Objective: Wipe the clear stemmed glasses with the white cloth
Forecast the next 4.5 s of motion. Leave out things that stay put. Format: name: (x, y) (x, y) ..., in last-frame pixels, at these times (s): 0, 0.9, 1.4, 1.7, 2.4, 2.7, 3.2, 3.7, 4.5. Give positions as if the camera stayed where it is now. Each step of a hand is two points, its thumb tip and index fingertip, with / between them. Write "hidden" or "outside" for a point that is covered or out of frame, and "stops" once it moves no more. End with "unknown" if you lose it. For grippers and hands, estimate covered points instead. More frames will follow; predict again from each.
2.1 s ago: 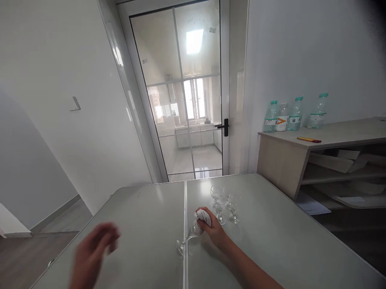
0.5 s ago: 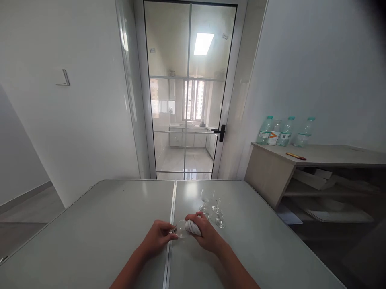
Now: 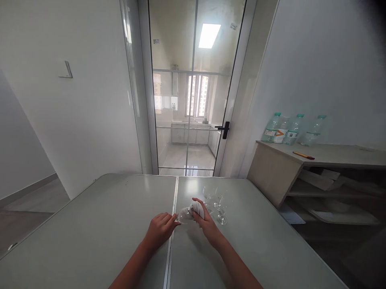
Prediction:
white cloth: (197, 210) (195, 215) (198, 211) (195, 220) (195, 218) (186, 222) (195, 216) (190, 232) (191, 210)
clear stemmed glass: (184, 216) (184, 218) (189, 223) (185, 225) (190, 225) (185, 218) (191, 223) (184, 226) (186, 219)
left hand: (177, 221)/(178, 219) (182, 225)/(179, 227) (187, 226)/(179, 234) (182, 223)/(179, 232) (186, 229)/(183, 226) (185, 224)/(183, 228) (185, 225)/(182, 228) (186, 238)/(182, 244) (185, 219)/(186, 214)
right hand: (194, 211)/(192, 200) (193, 216)/(190, 207) (194, 211)/(192, 207) (197, 222)/(190, 211) (197, 207)/(190, 213) (186, 226)/(182, 215) (196, 209)/(191, 211) (187, 236)/(184, 229) (191, 215)/(180, 212)

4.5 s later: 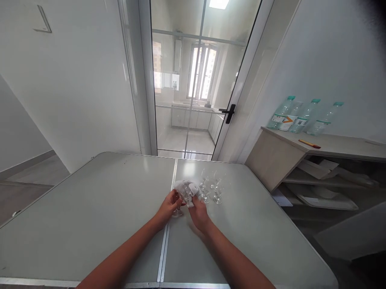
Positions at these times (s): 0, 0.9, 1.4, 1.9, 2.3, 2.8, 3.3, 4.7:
white cloth: (189, 191) (184, 203) (189, 199) (191, 196) (188, 200) (181, 208) (180, 214) (186, 202)
clear stemmed glass: (184, 198) (174, 194) (170, 191) (175, 196) (174, 197) (172, 193) (175, 194) (190, 183)
left hand: (182, 198)/(184, 194) (175, 197)/(175, 185) (171, 201)/(168, 184) (177, 208)/(174, 190) (177, 206)/(175, 187) (176, 197)/(171, 180) (180, 198)/(176, 181) (183, 214)/(176, 214)
right hand: (189, 195)/(178, 192) (179, 207)/(181, 205) (191, 203)/(186, 192) (187, 195)/(188, 196) (185, 199)/(185, 200) (185, 215)/(175, 199) (185, 221)/(173, 205) (189, 209)/(185, 198)

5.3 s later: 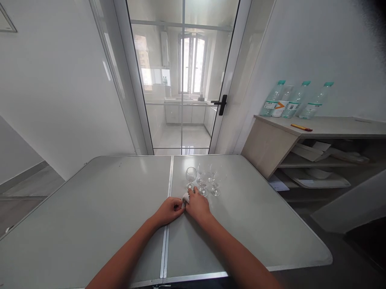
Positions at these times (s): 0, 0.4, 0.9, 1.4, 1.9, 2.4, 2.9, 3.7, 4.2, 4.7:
white cloth: (186, 198) (176, 213) (171, 229) (174, 226) (183, 231) (183, 233) (183, 233) (181, 234) stops
clear stemmed glass: (191, 177) (191, 177) (191, 177) (191, 177) (191, 177) (186, 177) (112, 174) (126, 181) (133, 179) (133, 179)
left hand: (182, 210)/(174, 210) (179, 216)/(177, 215) (181, 218)/(176, 216) (182, 214)/(176, 213) (188, 192)/(183, 184) (191, 179)/(186, 170) (120, 173)/(111, 169) (133, 183)/(127, 176) (129, 181)/(126, 175) (206, 175)/(205, 174)
right hand: (190, 202)/(190, 189) (178, 219)/(175, 213) (175, 236)/(171, 230) (175, 235)/(171, 231) (183, 241)/(178, 233) (184, 242)/(179, 235) (184, 239)/(179, 235) (183, 240)/(178, 235) (180, 241)/(176, 235) (180, 242)/(176, 235)

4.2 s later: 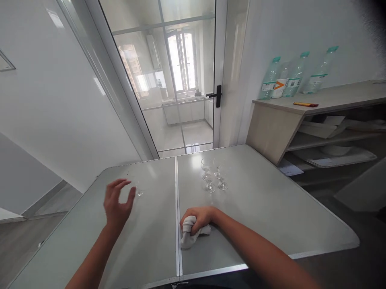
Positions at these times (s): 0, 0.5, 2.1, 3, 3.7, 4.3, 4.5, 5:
clear stemmed glass: (205, 167) (205, 167) (207, 173) (128, 207) (129, 203) stops
clear stemmed glass: (209, 180) (209, 180) (209, 181) (137, 213) (123, 217) stops
left hand: (134, 188)/(130, 183) (208, 171)/(208, 170) (206, 173)/(206, 173) (129, 199)/(128, 202) (122, 210)/(122, 211) (119, 208)/(123, 206) (112, 200)/(119, 193) (207, 167)/(204, 165)

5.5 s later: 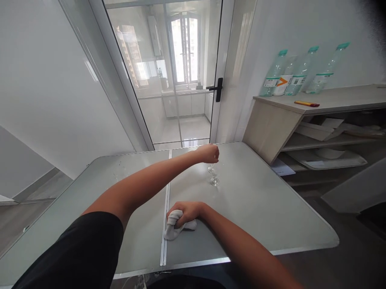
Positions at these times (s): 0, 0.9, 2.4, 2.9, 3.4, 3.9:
white cloth: (176, 225) (176, 225) (177, 226) (173, 220) (173, 198) (176, 197)
clear stemmed glass: (211, 165) (209, 169) (141, 179) stops
clear stemmed glass: (214, 174) (205, 175) (134, 193) (131, 196) stops
left hand: (215, 162)/(216, 161) (205, 168)/(206, 168) (130, 186)/(133, 187) (131, 172)/(140, 168) (169, 192)/(168, 196) (172, 193)/(168, 195)
right hand: (177, 231)/(172, 226) (178, 232)/(173, 228) (179, 230)/(175, 227) (169, 223)/(165, 217) (177, 192)/(170, 187) (184, 177)/(184, 183)

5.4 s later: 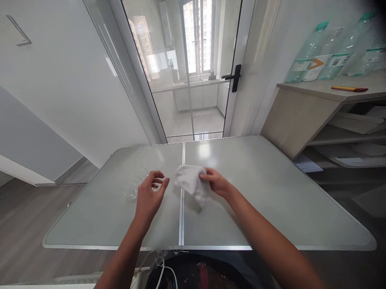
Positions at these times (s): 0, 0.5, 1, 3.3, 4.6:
white cloth: (192, 183) (198, 174) (200, 171) (198, 175) (199, 181)
clear stemmed glass: (152, 183) (152, 183) (151, 184) (192, 178) (188, 174)
left hand: (169, 178)/(164, 177) (161, 198)/(153, 193) (161, 185)/(145, 184) (195, 183)/(194, 173) (195, 189)/(193, 175)
right hand: (200, 176)/(197, 175) (207, 168)/(203, 166) (210, 162)/(206, 162) (199, 174)/(195, 170) (200, 174)/(197, 167)

